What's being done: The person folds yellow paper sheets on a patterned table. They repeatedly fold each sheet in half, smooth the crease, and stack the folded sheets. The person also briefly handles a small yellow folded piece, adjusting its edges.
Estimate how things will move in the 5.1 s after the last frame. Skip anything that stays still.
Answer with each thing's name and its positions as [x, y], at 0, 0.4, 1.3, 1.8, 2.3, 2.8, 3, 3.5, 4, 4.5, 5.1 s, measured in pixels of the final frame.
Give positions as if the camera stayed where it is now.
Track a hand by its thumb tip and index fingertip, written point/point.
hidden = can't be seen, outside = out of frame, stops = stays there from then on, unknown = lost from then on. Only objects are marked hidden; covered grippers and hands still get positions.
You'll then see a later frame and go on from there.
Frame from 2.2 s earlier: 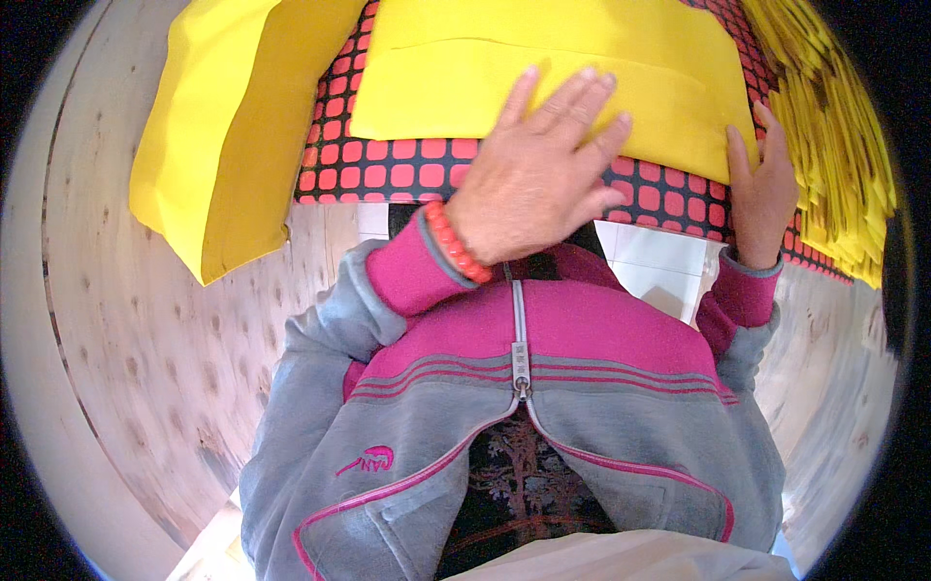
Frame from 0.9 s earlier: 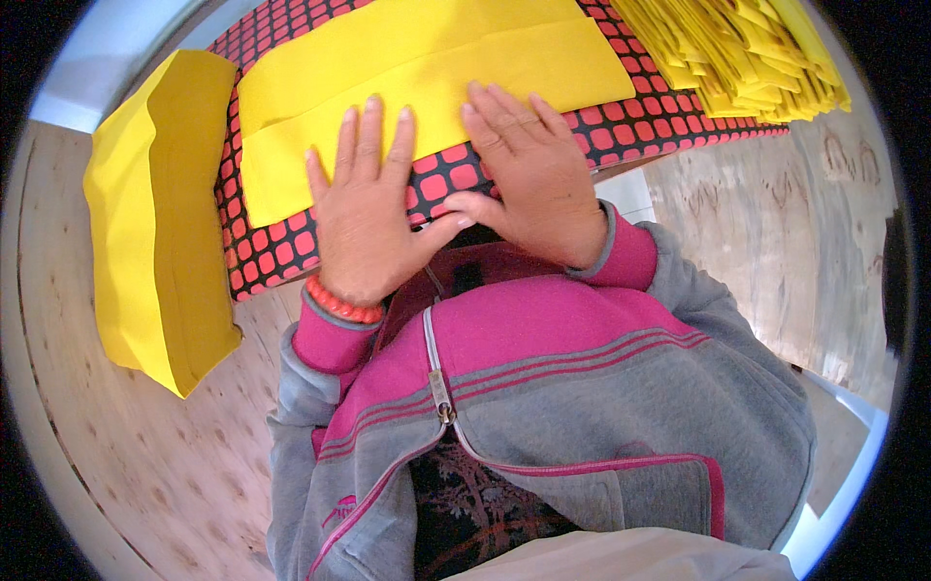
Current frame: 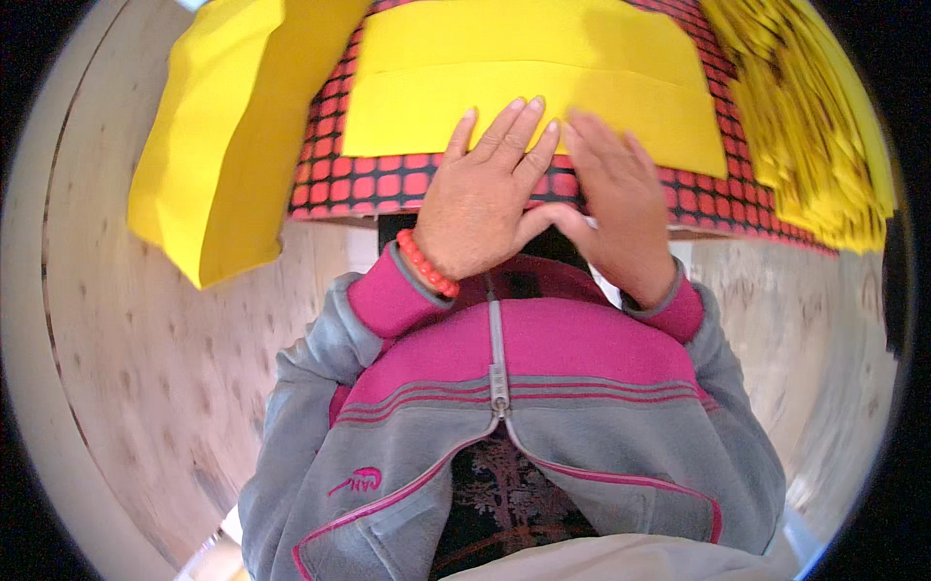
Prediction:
yellow folded paper sheet: [535, 70] [535, 70] [535, 70] [535, 70] [535, 70] [537, 64] [554, 43] [556, 113] [521, 126] [525, 159] [540, 120]
left hand: [553, 212]/[543, 123] [426, 193]/[373, 119] [414, 186]/[363, 120] [473, 189]/[465, 110] [432, 157]/[428, 99] [403, 131]/[431, 97] [413, 85]/[429, 52] [485, 172]/[538, 182] [441, 221]/[474, 191] [415, 174]/[444, 154] [453, 192]/[458, 117]
right hand: [548, 208]/[570, 128] [663, 203]/[701, 146] [690, 186]/[714, 140] [591, 189]/[617, 133] [665, 180]/[699, 133] [652, 147]/[641, 102] [681, 148]/[667, 118] [524, 249]/[528, 233] [679, 191]/[700, 130] [600, 217]/[596, 203] [515, 180]/[518, 169]

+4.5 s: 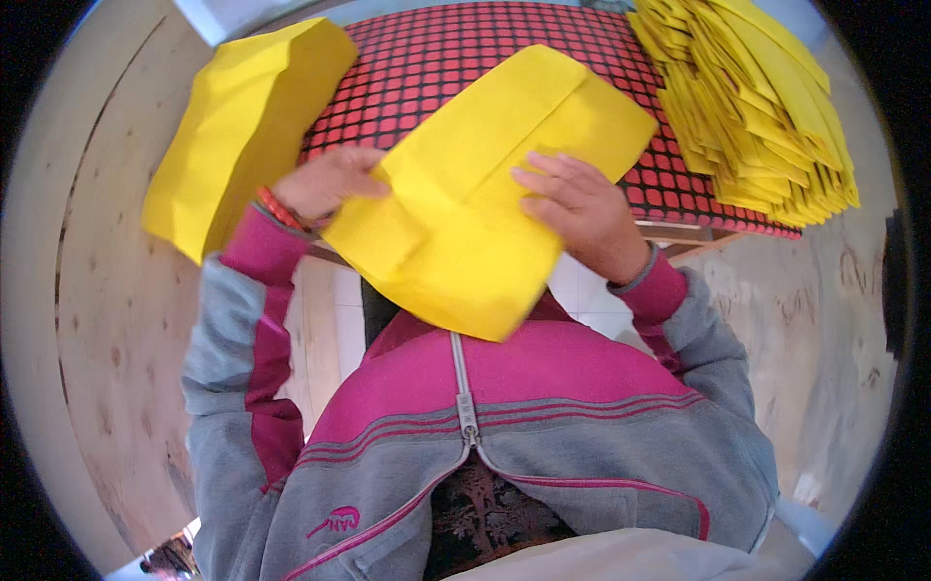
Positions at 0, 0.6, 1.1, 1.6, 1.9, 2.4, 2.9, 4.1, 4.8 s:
yellow folded paper sheet: [487, 186] [497, 148] [487, 150] [490, 127] [491, 131] [491, 130] [486, 134] [476, 134] [482, 127]
left hand: [388, 189]/[414, 177] [416, 201]/[420, 142] [354, 210]/[375, 184] [346, 160]/[349, 160] [343, 156]/[346, 155] [333, 157]/[332, 153] [343, 148]/[342, 147] [333, 160]/[319, 137] [331, 148]/[324, 127]
right hand: [541, 217]/[537, 206] [466, 189]/[468, 180] [558, 187]/[547, 167] [628, 139]/[629, 134] [633, 127]/[630, 115] [621, 124]/[630, 105] [635, 130]/[643, 104] [631, 129]/[638, 105] [623, 125]/[636, 100]

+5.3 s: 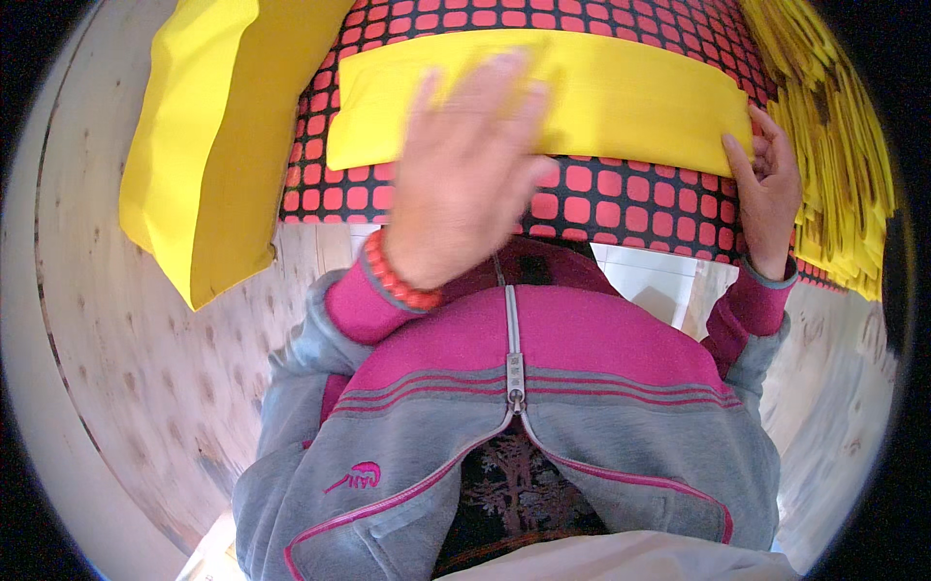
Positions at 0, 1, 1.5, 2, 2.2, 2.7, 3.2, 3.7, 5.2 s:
left hand: [526, 163]/[535, 89] [599, 135]/[580, 59] [591, 127]/[586, 62] [597, 137]/[582, 62] [598, 137]/[582, 62] [596, 131]/[583, 61] [596, 135]/[586, 63] [564, 165]/[549, 108] [531, 98]/[497, 26]
right hand: [728, 136]/[745, 108] [749, 139]/[771, 116] [634, 179]/[659, 152] [690, 195]/[721, 174] [633, 191]/[667, 142] [629, 207]/[663, 167] [704, 194]/[725, 162] [629, 100]/[640, 48] [539, 94]/[569, 46]

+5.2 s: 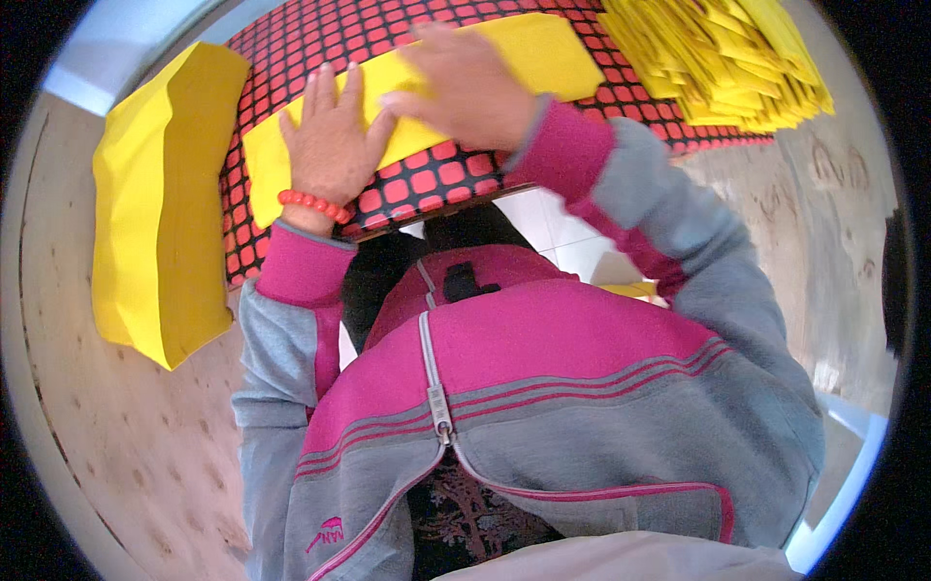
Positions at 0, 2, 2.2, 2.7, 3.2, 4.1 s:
yellow folded paper sheet: [415, 96] [415, 96] [415, 105] [432, 134] [410, 133] [401, 101]
left hand: [393, 112]/[350, 67] [258, 228]/[240, 214] [275, 233]/[262, 226] [452, 234]/[485, 217] [425, 191]/[441, 161] [385, 212]/[389, 149]
right hand: [391, 104]/[403, 58] [590, 36]/[582, 12] [570, 42]/[557, 16] [571, 113]/[588, 110] [542, 144]/[527, 172] outside/[311, 10]

